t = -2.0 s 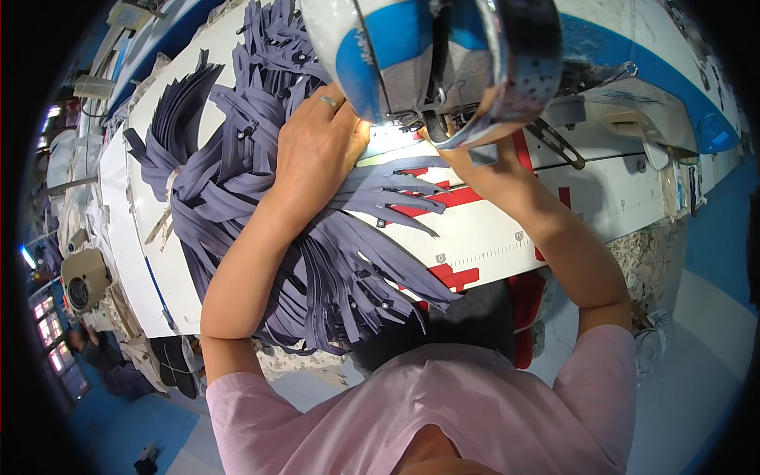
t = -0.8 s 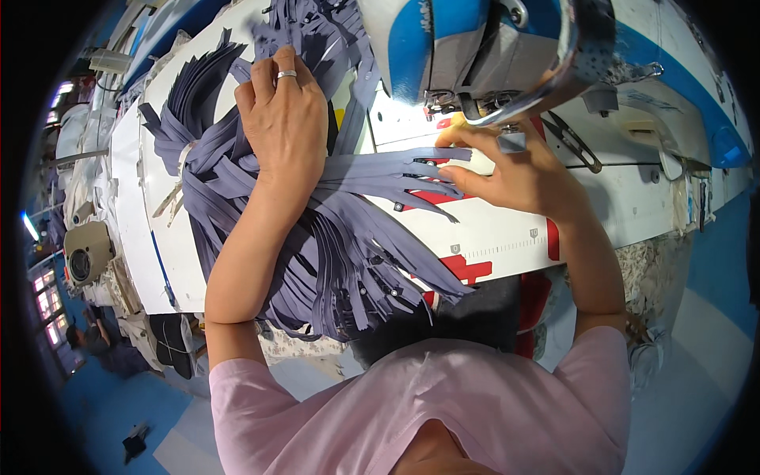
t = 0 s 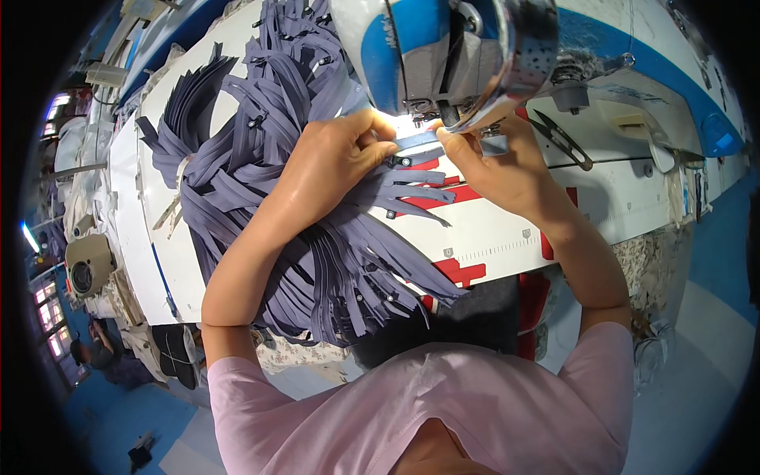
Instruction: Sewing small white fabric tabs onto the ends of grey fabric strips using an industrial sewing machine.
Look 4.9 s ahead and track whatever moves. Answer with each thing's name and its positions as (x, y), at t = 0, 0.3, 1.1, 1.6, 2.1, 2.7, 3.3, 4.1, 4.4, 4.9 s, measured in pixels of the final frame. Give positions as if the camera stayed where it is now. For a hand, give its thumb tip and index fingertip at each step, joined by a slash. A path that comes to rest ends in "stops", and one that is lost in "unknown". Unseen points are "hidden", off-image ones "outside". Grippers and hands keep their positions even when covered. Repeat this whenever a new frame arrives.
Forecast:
grey zipper strip: (416, 158) (416, 158) (416, 139) (410, 138) (414, 134) (416, 133) (418, 138) hidden hidden hidden
left hand: (389, 147)/(382, 138) (390, 144)/(381, 131) (397, 143)/(387, 135) (391, 135)/(377, 131) (393, 135)/(372, 129) (393, 134)/(382, 121) (391, 135)/(374, 132) (383, 126)/(382, 112) stops
right hand: (447, 147)/(445, 132) (438, 154)/(438, 130) (459, 141)/(440, 123) (442, 139)/(446, 125) (453, 140)/(447, 121) (454, 143)/(449, 123) (460, 145)/(448, 123) (459, 129)/(447, 119) (460, 132)/(447, 123) (464, 136)/(447, 121)

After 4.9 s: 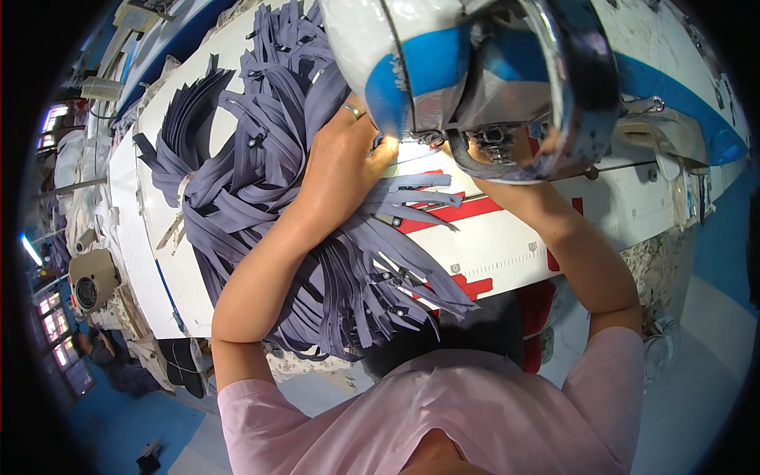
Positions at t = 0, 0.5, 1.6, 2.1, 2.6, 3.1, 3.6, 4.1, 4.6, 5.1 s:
grey zipper strip: (419, 180) (419, 180) (419, 180) (419, 180) (407, 158) (419, 156) (424, 151) (420, 153) (426, 151) (420, 145)
grey zipper strip: hidden hidden hidden (420, 194) (420, 194) (420, 194) (425, 167) (423, 164) (428, 163) (422, 151)
left hand: (383, 142)/(384, 126) (386, 141)/(381, 130) (384, 141)/(380, 121) (387, 141)/(380, 127) (387, 134)/(373, 116) (391, 162)/(379, 149) (410, 164)/(396, 154) (406, 172)/(399, 158) (410, 167)/(403, 156) (399, 150)/(377, 148)
right hand: (470, 147)/(452, 133) (465, 147)/(454, 136) (447, 142)/(451, 135) (464, 160)/(465, 143) (438, 173)/(435, 154) (445, 152)/(444, 117) (452, 168)/(451, 142) (447, 167)/(454, 156) (462, 167)/(439, 145) (470, 159)/(445, 140)

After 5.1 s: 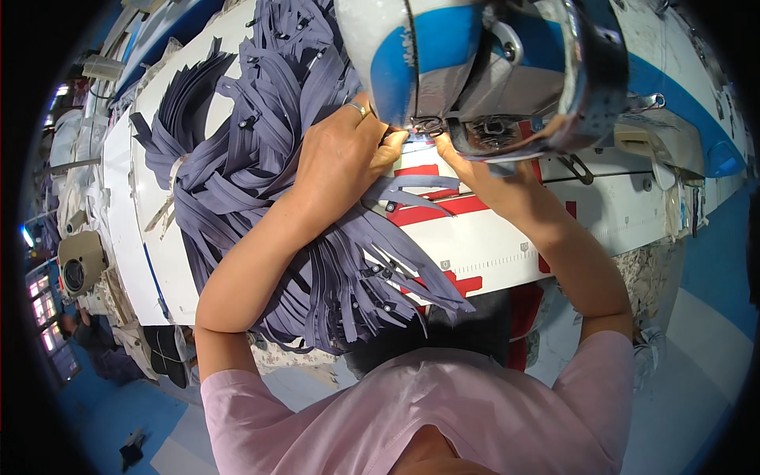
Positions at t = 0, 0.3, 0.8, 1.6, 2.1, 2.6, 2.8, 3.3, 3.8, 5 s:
grey zipper strip: (417, 138) (414, 136) (414, 138) (410, 136) (411, 131) (406, 113) (412, 116) (398, 125) stops
grey zipper strip: (418, 145) (414, 143) hidden hidden hidden (407, 121) (411, 125) (400, 135) stops
left hand: (395, 142)/(373, 139) (388, 141)/(372, 130) (388, 139)/(374, 127) (388, 139)/(368, 135) (387, 134)/(370, 127) (395, 126)/(380, 114) (400, 131)/(399, 118) (404, 180)/(405, 168) (422, 198)/(441, 178) (463, 248)/(454, 239)
right hand: (466, 157)/(442, 136) (448, 143)/(441, 127) (448, 143)/(440, 132) (451, 145)/(445, 131) (447, 147)/(445, 133) (437, 124)/(439, 114) (435, 115)/(442, 111) (448, 135)/(442, 124) (459, 191)/(453, 183) (504, 255)/(481, 212)

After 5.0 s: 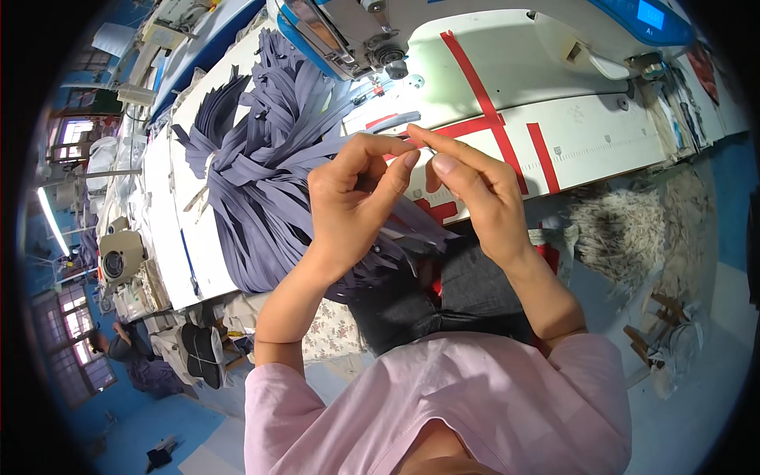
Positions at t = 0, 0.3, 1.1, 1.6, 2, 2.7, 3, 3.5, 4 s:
grey zipper strip: (363, 93) (363, 93) (373, 88) (383, 87) (391, 80) hidden hidden hidden hidden
grey zipper strip: (366, 99) (366, 99) (374, 95) (385, 94) (394, 86) hidden hidden hidden hidden
left hand: (410, 157)/(403, 153) (413, 157)/(407, 153) (361, 90)/(349, 87) (367, 95)/(354, 93) (373, 92)/(362, 88) stops

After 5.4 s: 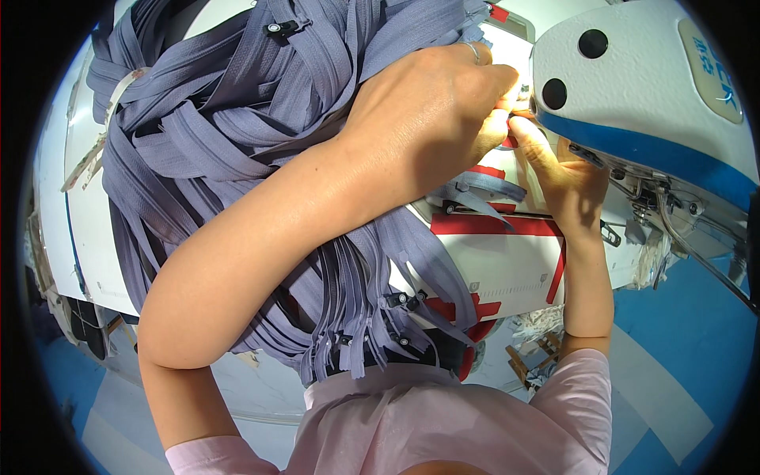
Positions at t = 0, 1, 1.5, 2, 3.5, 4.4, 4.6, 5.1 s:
left hand: (486, 117)/(480, 94) (480, 119)/(481, 92) (483, 117)/(482, 94) (490, 116)/(479, 96) (504, 158)/(494, 150) (515, 85)/(514, 84) (487, 77)/(498, 90) (457, 144)/(472, 124)
right hand: (507, 148)/(527, 126) (507, 152)/(506, 127) (506, 149)/(507, 124) (506, 147)/(526, 125) (585, 114)/(562, 121) (530, 91)/(526, 85) (548, 100)/(545, 96) (557, 131)/(548, 126)

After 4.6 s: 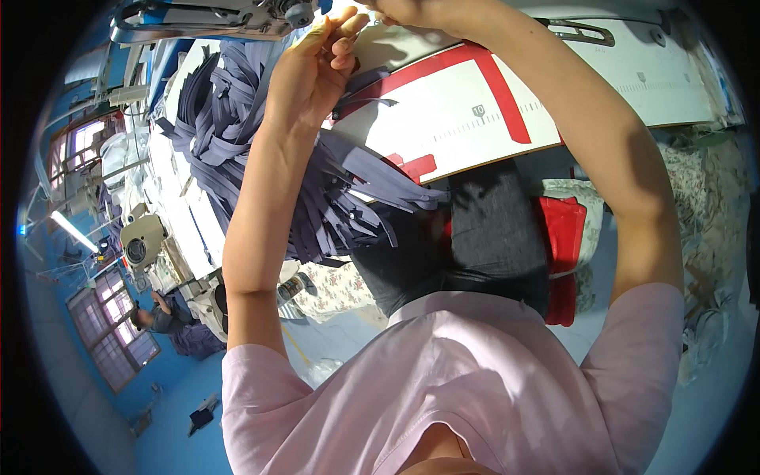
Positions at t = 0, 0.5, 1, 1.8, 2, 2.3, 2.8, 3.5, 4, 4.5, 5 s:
grey zipper strip: hidden (332, 36) (335, 33) (347, 46) (346, 44) (337, 45) (342, 44) (339, 44) (342, 44) (339, 44) (332, 44)
left hand: (317, 24)/(344, 18) (303, 73)/(309, 57) (318, 66)/(321, 45) (335, 58)/(318, 62) (334, 60)/(319, 60) (332, 59)/(321, 51) (333, 59)/(322, 48) (334, 63)/(323, 50) (334, 62)/(322, 50) (334, 60)/(322, 48) (322, 60)/(312, 47)
right hand: outside (377, 0)/(394, 0) (373, 19)/(374, 11) (398, 49)/(365, 18) (383, 44)/(368, 10) (363, 38)/(356, 13) (373, 41)/(377, 36) (379, 32)/(362, 28) (388, 33)/(381, 33) (377, 37)/(369, 30) (418, 48)/(403, 27)

